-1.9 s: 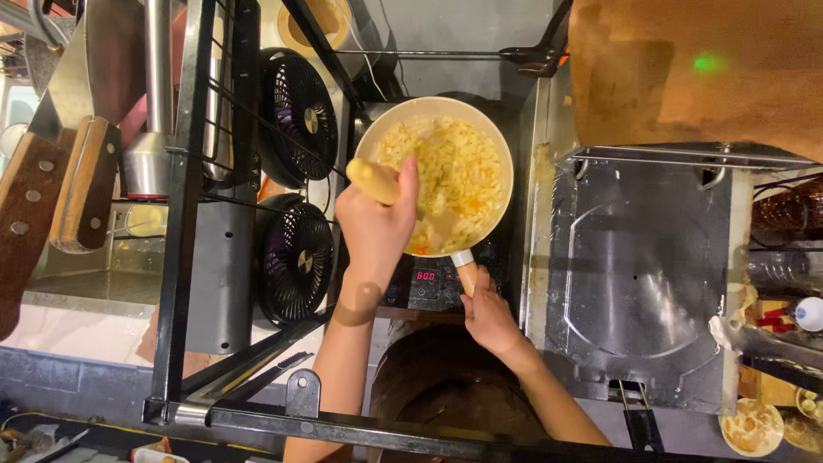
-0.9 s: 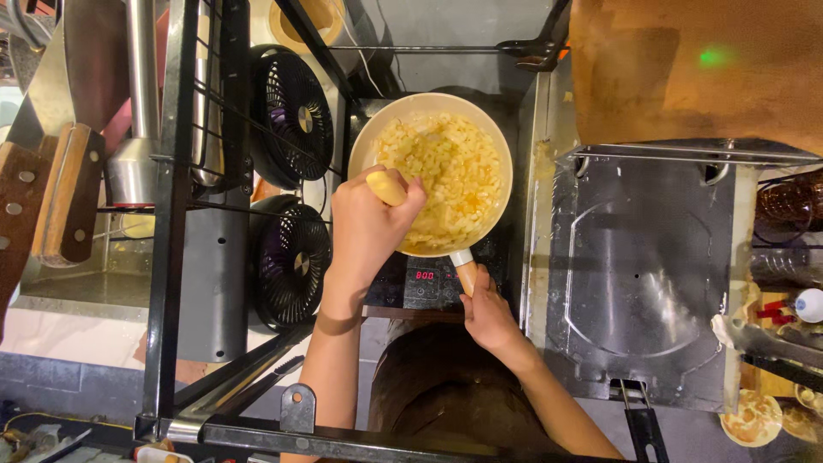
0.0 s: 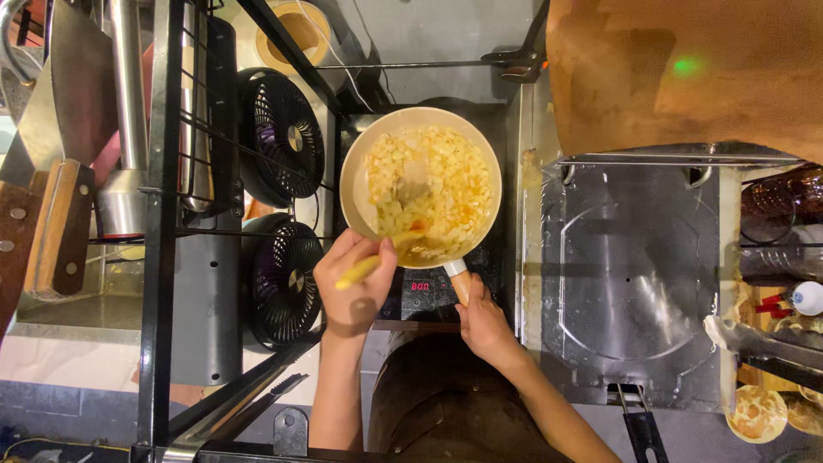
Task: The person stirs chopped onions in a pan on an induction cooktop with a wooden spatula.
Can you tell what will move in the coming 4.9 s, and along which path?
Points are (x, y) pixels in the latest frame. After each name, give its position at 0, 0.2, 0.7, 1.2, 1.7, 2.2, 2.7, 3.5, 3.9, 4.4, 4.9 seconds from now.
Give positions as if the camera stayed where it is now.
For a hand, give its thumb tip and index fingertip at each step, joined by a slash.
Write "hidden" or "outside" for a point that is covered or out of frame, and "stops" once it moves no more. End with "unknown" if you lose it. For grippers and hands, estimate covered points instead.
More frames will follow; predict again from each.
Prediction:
yellow-handled spatula: (382, 256) (375, 234) (390, 267) (367, 270) (383, 252) (387, 254) (384, 252) (389, 262) (413, 259) (422, 235) (410, 219)
left hand: (389, 239)/(386, 240) (385, 215)/(378, 226) (398, 255)/(395, 262) (376, 255)/(374, 263) (391, 237)/(391, 241) (396, 235)/(395, 242) (388, 233)/(388, 240) (395, 241)/(394, 251) (421, 243)/(416, 256) (428, 234)/(426, 235) (419, 218)/(416, 215)

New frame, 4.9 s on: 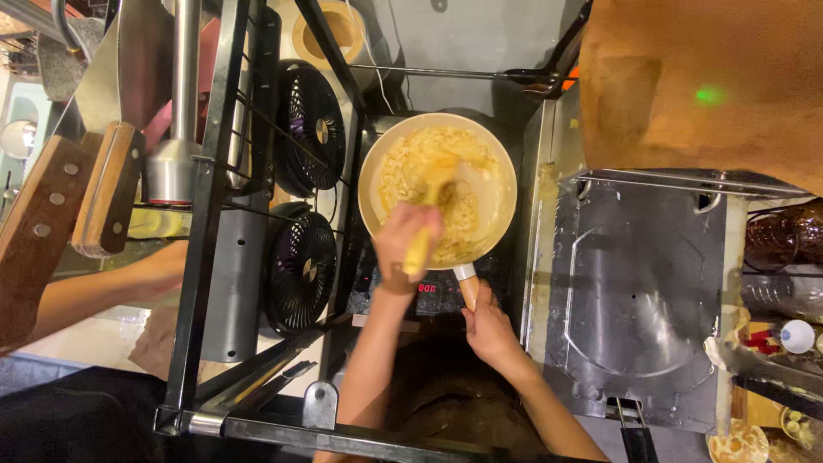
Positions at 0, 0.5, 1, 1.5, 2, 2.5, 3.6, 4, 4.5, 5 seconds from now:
yellow-handled spatula: (428, 219) (404, 267) (398, 211) (404, 199) (401, 242) (412, 237) (512, 234) (505, 128) (406, 216) (424, 261)
left hand: (438, 218)/(434, 215) (420, 258)/(415, 262) (407, 210)/(402, 212) (412, 172)/(407, 181) (393, 222)/(407, 239) (424, 223)/(421, 234) (546, 227)/(538, 221) (520, 113)/(514, 108) (421, 190)/(418, 208) (435, 226)/(443, 249)

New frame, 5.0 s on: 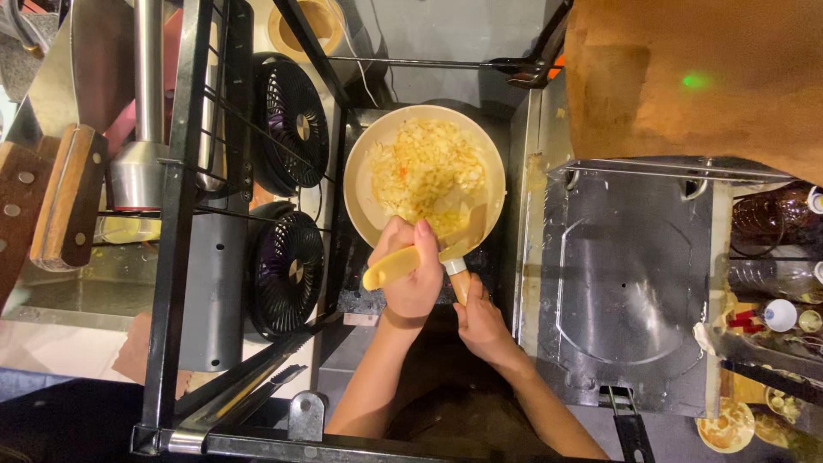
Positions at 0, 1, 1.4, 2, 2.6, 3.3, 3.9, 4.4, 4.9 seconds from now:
yellow-handled spatula: (414, 257) (407, 237) (395, 225) (406, 246) (400, 221) (424, 189) (447, 191) (423, 199) (431, 195)
left hand: (423, 221)/(433, 244) (430, 211)/(427, 230) (416, 199)/(409, 219) (421, 245)/(414, 248) (422, 210)/(416, 209) (451, 176)/(448, 181) (464, 189)/(460, 196) (446, 189)/(444, 194) (455, 184)/(449, 192)

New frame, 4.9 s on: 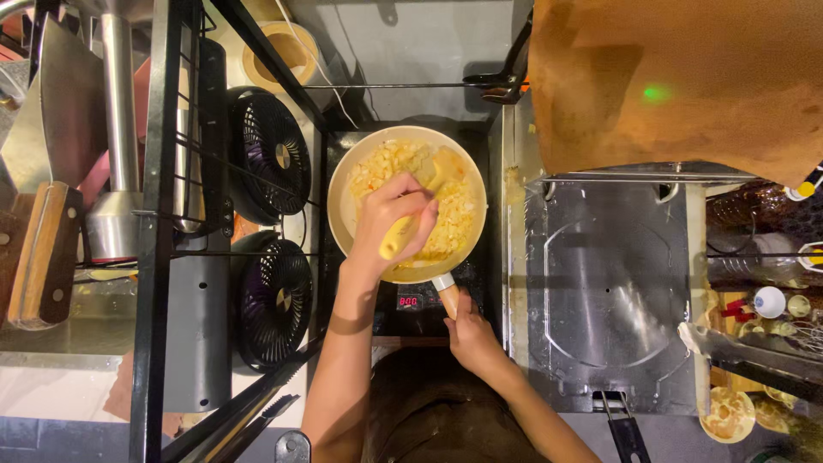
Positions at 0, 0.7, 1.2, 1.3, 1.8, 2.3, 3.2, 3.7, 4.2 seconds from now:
yellow-handled spatula: (411, 216) (383, 193) (390, 282) (375, 256) (376, 293) (378, 268) (400, 276) (411, 265) (352, 253)
left hand: (435, 204)/(429, 212) (407, 171)/(400, 183) (398, 256)/(395, 273) (387, 237)/(385, 252) (391, 282)/(390, 291) (386, 261)/(385, 262) (413, 250)/(419, 263) (423, 257)/(421, 262) (356, 238)/(360, 251)

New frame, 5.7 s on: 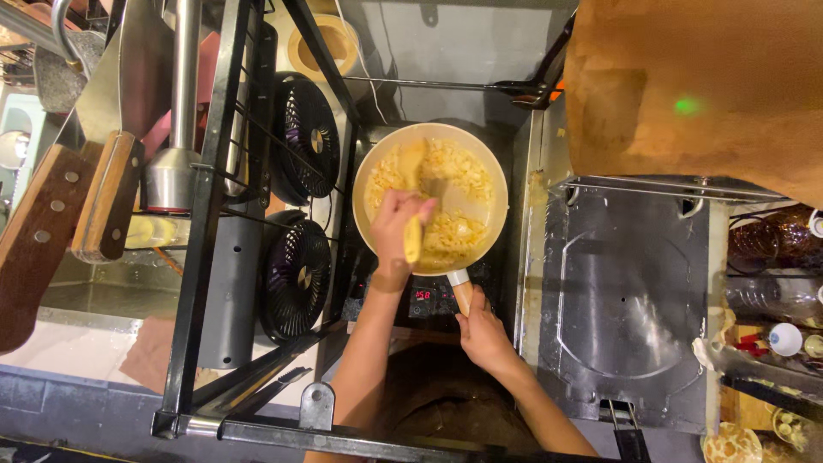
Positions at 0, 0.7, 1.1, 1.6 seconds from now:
yellow-handled spatula: (413, 206) (389, 218) (412, 279) (432, 253)
left hand: (433, 207)/(427, 208) (409, 217)/(401, 225) (429, 262)/(432, 272) (453, 259)/(443, 255)

